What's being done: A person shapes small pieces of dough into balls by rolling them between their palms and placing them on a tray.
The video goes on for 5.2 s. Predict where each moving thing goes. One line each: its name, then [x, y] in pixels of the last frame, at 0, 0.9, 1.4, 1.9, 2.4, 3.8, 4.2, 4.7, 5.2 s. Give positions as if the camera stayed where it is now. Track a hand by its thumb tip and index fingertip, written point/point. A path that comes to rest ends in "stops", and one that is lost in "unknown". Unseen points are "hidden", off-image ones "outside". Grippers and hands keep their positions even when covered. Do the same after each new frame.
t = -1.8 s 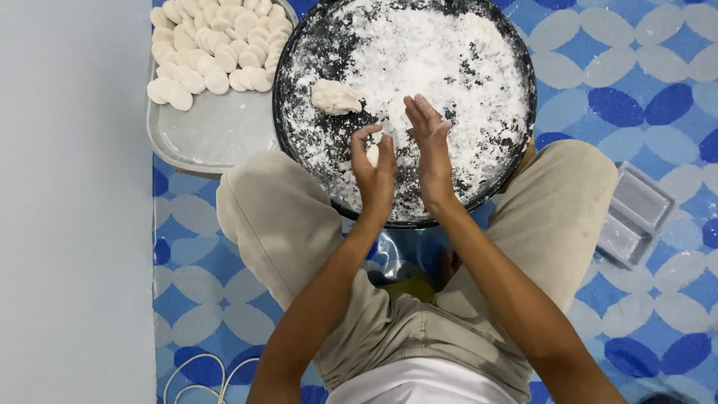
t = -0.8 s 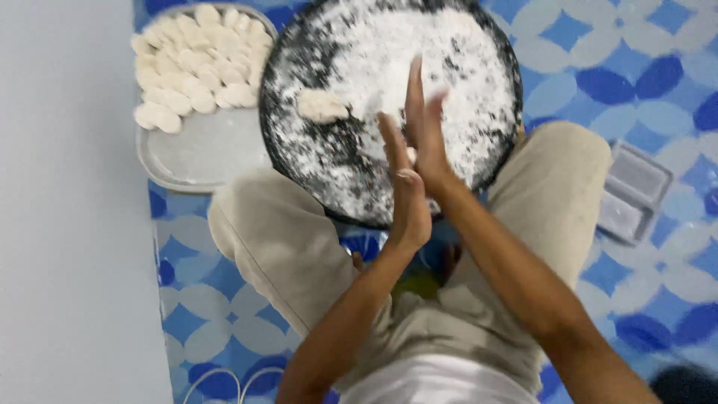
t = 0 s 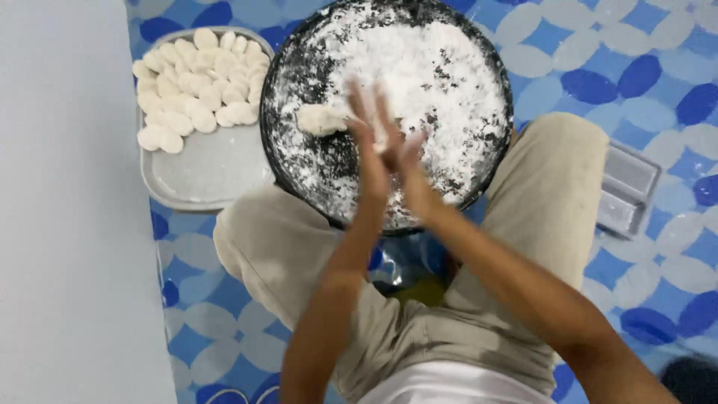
small white dough piece: [380, 140] [386, 161] [412, 153] [381, 164] [380, 175] [421, 145] [403, 160] [401, 164] [398, 168]
left hand: [343, 110]/[344, 76] [326, 136]/[328, 78] [358, 141]/[351, 102] [357, 140]/[358, 106] [386, 164]/[372, 135] [420, 168]/[392, 108] [384, 156]/[402, 146] [406, 149]/[372, 119] [398, 171]/[406, 157]
right hand: [425, 129]/[394, 71] [434, 160]/[396, 93] [457, 94]/[408, 60] [438, 125]/[398, 99] [451, 87]/[395, 41] [446, 94]/[417, 51] [483, 73]/[424, 29] [440, 141]/[396, 77] [501, 50]/[418, 16]

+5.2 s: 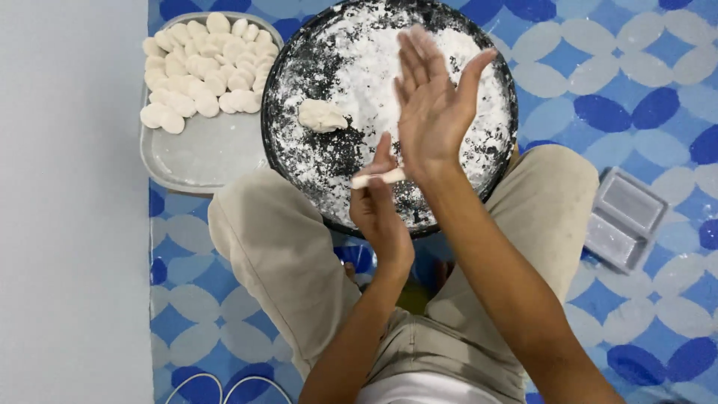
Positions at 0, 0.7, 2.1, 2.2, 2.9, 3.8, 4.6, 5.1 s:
small white dough piece: [378, 177] [370, 165] [374, 179] [339, 160] [353, 167] [401, 154] [454, 167] [359, 148]
left hand: [378, 181]/[389, 167] [354, 143]/[326, 94] [369, 175]/[371, 130] [365, 156]/[366, 112] [341, 153]/[360, 118] [406, 157]/[412, 164] [416, 202]/[421, 173] [370, 157]/[370, 127]
right hand: [490, 68]/[414, 27] [420, 183]/[385, 108] [440, 71]/[419, 20] [403, 151]/[381, 85] [401, 115]/[404, 66] [427, 127]/[385, 134] [499, 135]/[457, 171] [447, 184]/[424, 151]

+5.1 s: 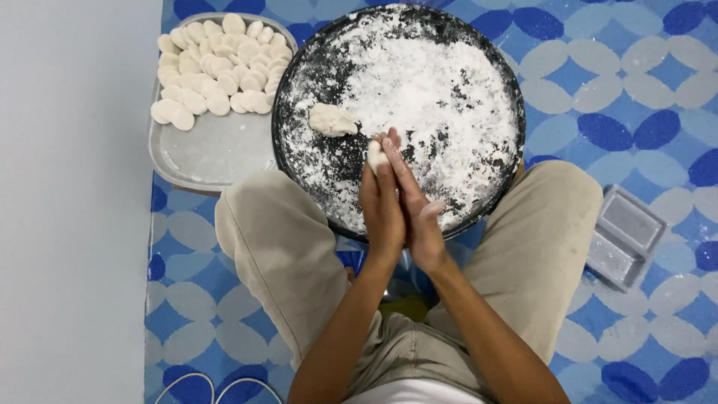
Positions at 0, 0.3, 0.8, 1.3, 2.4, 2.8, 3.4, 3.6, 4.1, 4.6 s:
small white dough piece: [376, 156] [393, 189] [392, 226] [396, 179] [399, 193] [397, 189] [402, 182] [406, 194] [399, 204] [403, 194]
left hand: [387, 165]/[386, 136] [383, 162]/[395, 144] [402, 208]/[403, 179] [411, 176]/[421, 186] [415, 202]/[419, 189] [408, 195]/[413, 196] [399, 177]/[412, 201] [419, 194]/[421, 197] [409, 215]/[405, 182] [417, 193]/[416, 212]
right hand: [462, 196]/[439, 162] [397, 227]/[424, 143] [382, 240]/[370, 177] [400, 187]/[386, 134] [395, 199]/[379, 158] [389, 201]/[381, 164] [401, 186]/[385, 159] [388, 195]/[387, 143] [376, 212]/[373, 175] [390, 186]/[383, 181]

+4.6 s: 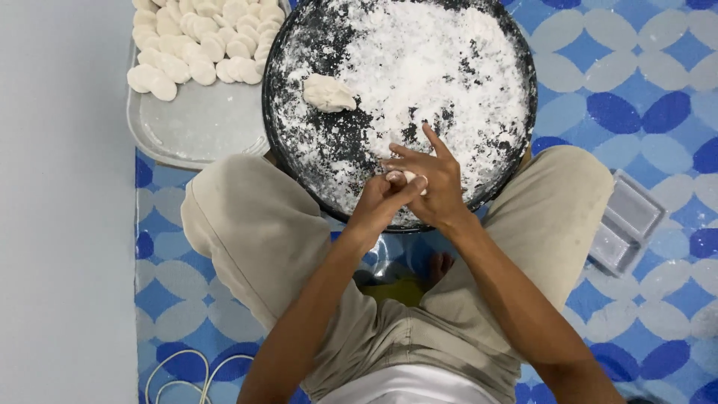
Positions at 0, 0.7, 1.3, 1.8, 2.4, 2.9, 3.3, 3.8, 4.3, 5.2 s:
small white dough piece: [407, 178] [393, 181] [394, 164] [411, 185] [387, 165] [409, 175] [406, 164] [393, 167] [387, 177] [406, 194]
left hand: [423, 178]/[420, 198] [415, 186]/[415, 175] [399, 162]/[407, 160] [401, 168]/[419, 181] [396, 157]/[405, 160] [408, 166]/[417, 157] [393, 164]/[418, 160] [388, 156]/[393, 137] [371, 156]/[394, 138] [403, 186]/[414, 185]
right hand: [393, 170]/[386, 164] [392, 199]/[379, 143] [397, 174]/[383, 123] [391, 199]/[386, 158] [395, 194]/[396, 121] [396, 183]/[382, 149] [391, 152]/[384, 126] [389, 184]/[393, 134] [378, 188]/[375, 164] [381, 211]/[377, 150]

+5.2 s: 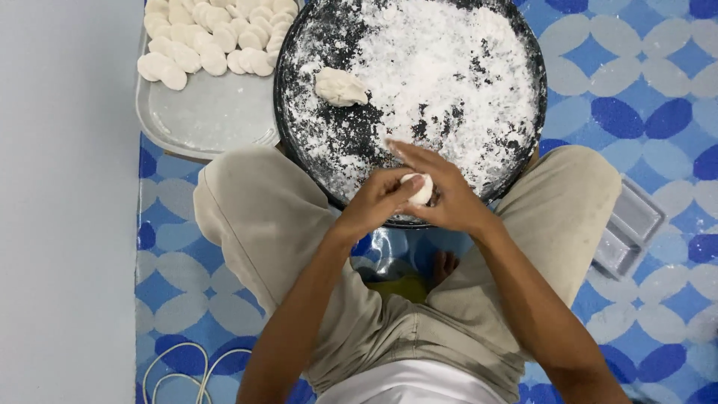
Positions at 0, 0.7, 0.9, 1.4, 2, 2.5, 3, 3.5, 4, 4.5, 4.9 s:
small white dough piece: [417, 189] [422, 177] [429, 177] [419, 185] [422, 179] [433, 171] [433, 184] [421, 185] [424, 185] [420, 185] [422, 168]
left hand: [414, 181]/[424, 180] [438, 190]/[427, 166] [440, 188]/[433, 184] [429, 183]/[430, 194] [420, 171]/[428, 169] [443, 180]/[433, 188] [433, 189]/[437, 194] [427, 193]/[426, 188] [427, 171]/[421, 197] [430, 179]/[427, 181] [438, 186]/[431, 187]
right hand: [392, 205]/[391, 143] [412, 193]/[398, 146] [397, 182]/[399, 153] [390, 189]/[392, 153] [401, 185]/[410, 115] [393, 173]/[405, 156] [407, 190]/[400, 148] [391, 192]/[390, 155] [394, 190]/[405, 130] [394, 179]/[405, 125] [417, 186]/[402, 130]

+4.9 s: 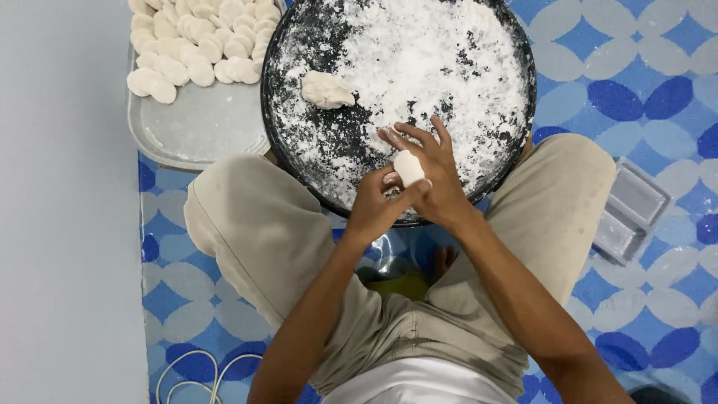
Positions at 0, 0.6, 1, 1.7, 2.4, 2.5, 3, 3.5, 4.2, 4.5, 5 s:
small white dough piece: [408, 168] [410, 188] [412, 180] [403, 178] [411, 185] [406, 185] [411, 180] [410, 184] [407, 172] [412, 178] [405, 172]
left hand: [425, 186]/[419, 187] [415, 202]/[420, 205] [426, 182]/[422, 184] [417, 176]/[414, 182] [411, 169]/[421, 187] [407, 170]/[414, 190] [408, 167]/[415, 186] [425, 188]/[423, 184] [405, 181]/[411, 178] [416, 185]/[419, 170] [413, 170]/[414, 186]
right hand: [403, 187]/[386, 131] [390, 205]/[381, 139] [387, 176]/[386, 153] [379, 192]/[373, 139] [389, 194]/[393, 121] [390, 193]/[378, 138] [390, 177]/[396, 119] [379, 195]/[377, 145] [392, 182]/[391, 145] [394, 188]/[390, 119] [384, 187]/[385, 127]

